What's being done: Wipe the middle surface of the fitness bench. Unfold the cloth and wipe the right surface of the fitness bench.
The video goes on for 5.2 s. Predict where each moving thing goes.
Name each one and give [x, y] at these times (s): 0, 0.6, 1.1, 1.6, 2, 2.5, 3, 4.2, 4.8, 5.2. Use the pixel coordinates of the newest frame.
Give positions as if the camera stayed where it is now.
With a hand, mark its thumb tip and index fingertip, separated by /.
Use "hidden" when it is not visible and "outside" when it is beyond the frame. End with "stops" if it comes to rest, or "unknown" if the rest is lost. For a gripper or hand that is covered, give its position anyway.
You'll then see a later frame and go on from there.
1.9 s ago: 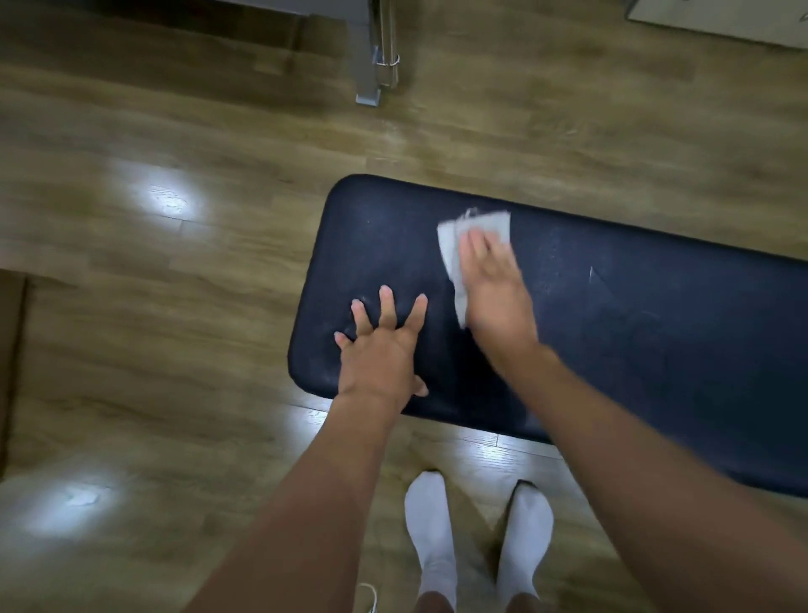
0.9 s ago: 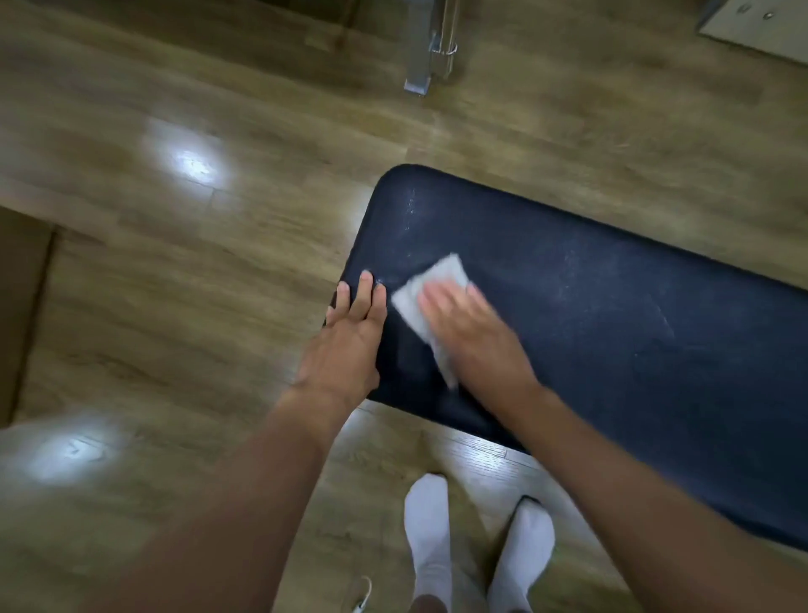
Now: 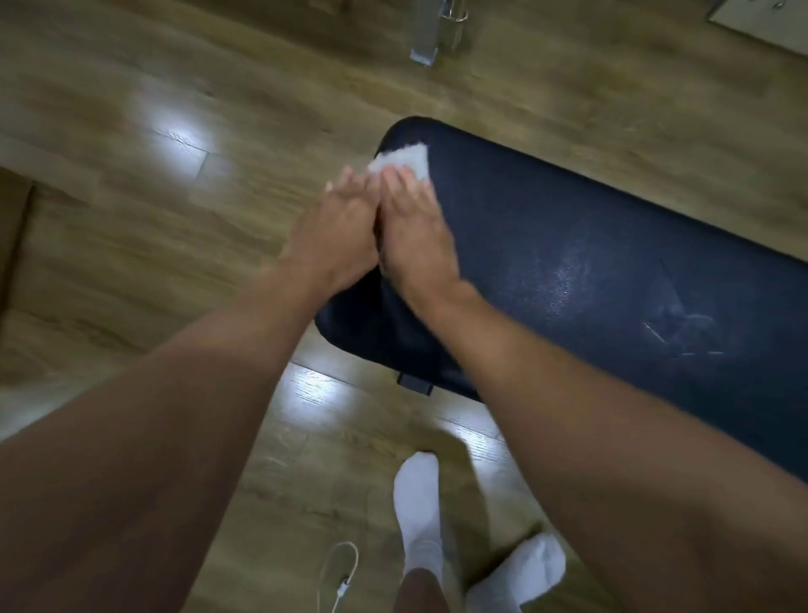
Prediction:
white cleaning cloth: [399, 174] [560, 363] outside outside outside outside outside outside outside outside
left hand: [359, 224]/[376, 171] [570, 433]/[545, 359] outside outside outside outside outside outside outside outside
right hand: [388, 213]/[387, 162] [551, 421]/[534, 373] outside outside outside outside outside outside outside outside

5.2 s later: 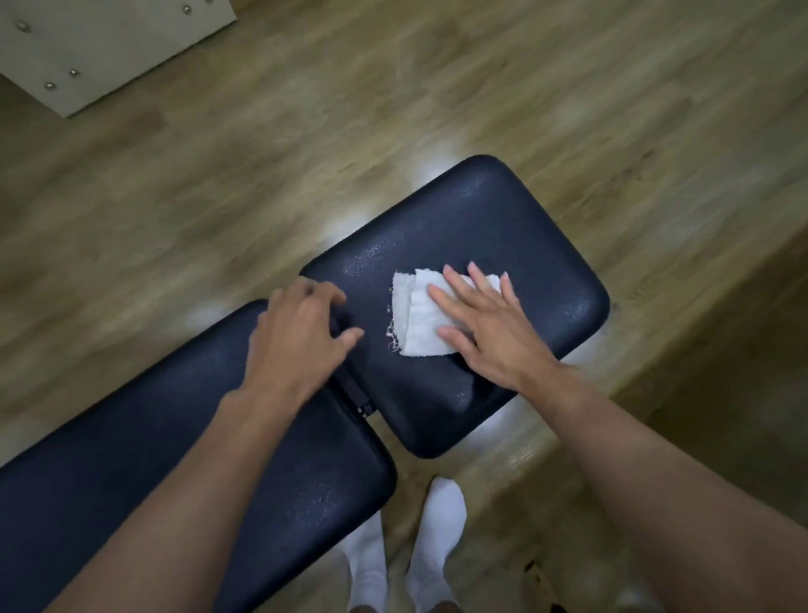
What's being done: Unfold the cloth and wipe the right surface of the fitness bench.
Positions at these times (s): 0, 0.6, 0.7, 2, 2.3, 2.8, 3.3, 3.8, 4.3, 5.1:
white cleaning cloth: [439, 312] [350, 265] [362, 292] [394, 222] [480, 349] [423, 225] [463, 236] [534, 316] [491, 215] [473, 183]
left hand: [363, 330]/[344, 300] [323, 402]/[276, 303] [321, 403]/[287, 292] [321, 400]/[321, 281] [324, 398]/[320, 281] [323, 397]/[324, 280] stops
right hand: [445, 323]/[435, 283] [330, 281]/[327, 246] [363, 314]/[348, 282] [391, 234]/[378, 220] [480, 368]/[466, 340] [420, 240]/[412, 221] [464, 255]/[452, 232] [536, 337]/[523, 310] [499, 243]/[481, 217] [490, 176]/[489, 192]

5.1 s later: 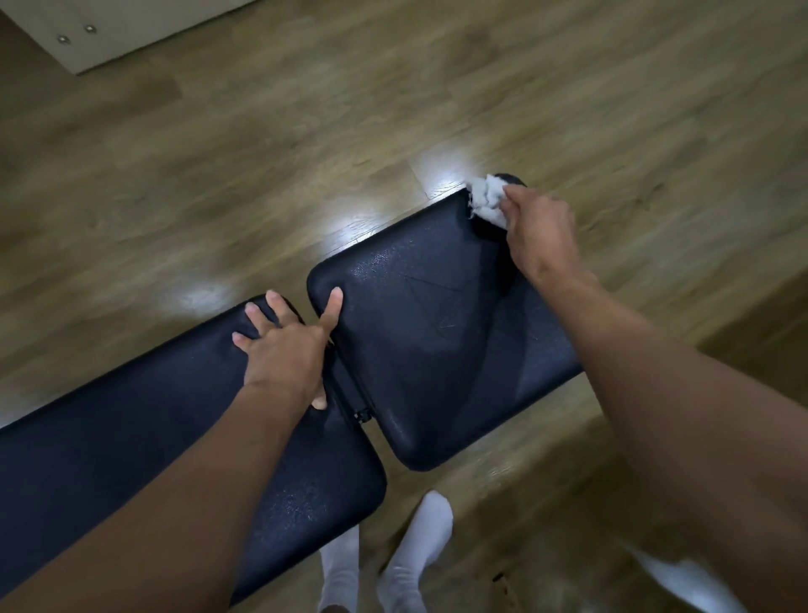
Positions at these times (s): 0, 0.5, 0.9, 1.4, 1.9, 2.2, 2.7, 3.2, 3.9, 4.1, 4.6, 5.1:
white cleaning cloth: [496, 202] [545, 287] [501, 200] [532, 280] [524, 357] [459, 229] [498, 362] [466, 368] [444, 402] [402, 326] [428, 421] [357, 291]
left hand: [319, 396]/[335, 280] [322, 399]/[334, 281] [319, 397]/[333, 281] [321, 395]/[331, 279] [323, 395]/[330, 280] [319, 396]/[330, 280] [321, 397]/[331, 279] [323, 400]/[318, 282] [317, 398]/[315, 286] [317, 397]/[316, 285] [317, 408]/[289, 303] [317, 403]/[309, 288]
right hand: [514, 198]/[510, 213] [546, 293]/[551, 261] [486, 203]/[498, 175] [520, 302]/[521, 269] [523, 387]/[516, 351] [458, 257]/[448, 225] [492, 384]/[484, 355] [470, 396]/[455, 361] [441, 434]/[434, 403] [398, 354]/[390, 320] [427, 460]/[421, 422] [349, 316]/[343, 275]

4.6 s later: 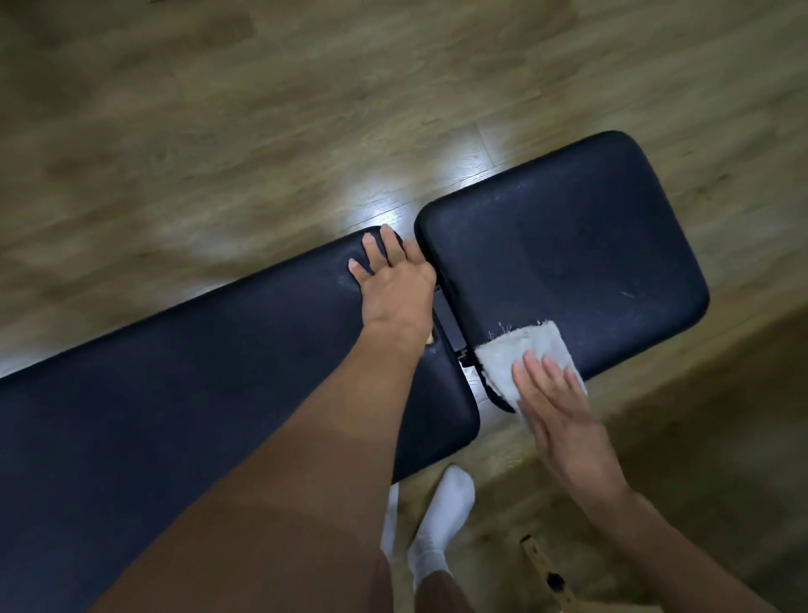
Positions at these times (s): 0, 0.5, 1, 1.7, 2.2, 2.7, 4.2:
white cleaning cloth: [528, 364] [469, 232] [563, 343] [663, 217] [506, 210] [505, 355] [149, 547]
left hand: [419, 342]/[399, 237] [421, 337]/[425, 222] [543, 358]/[565, 313] [644, 214]/[670, 179] [472, 217]/[483, 180] [486, 385]/[484, 339] [130, 551]/[123, 540]
right hand: [528, 398]/[517, 366] [459, 255]/[456, 215] [546, 375]/[537, 345] [644, 220]/[655, 180] [473, 234]/[481, 186] [492, 389]/[482, 341] [156, 534]/[165, 539]

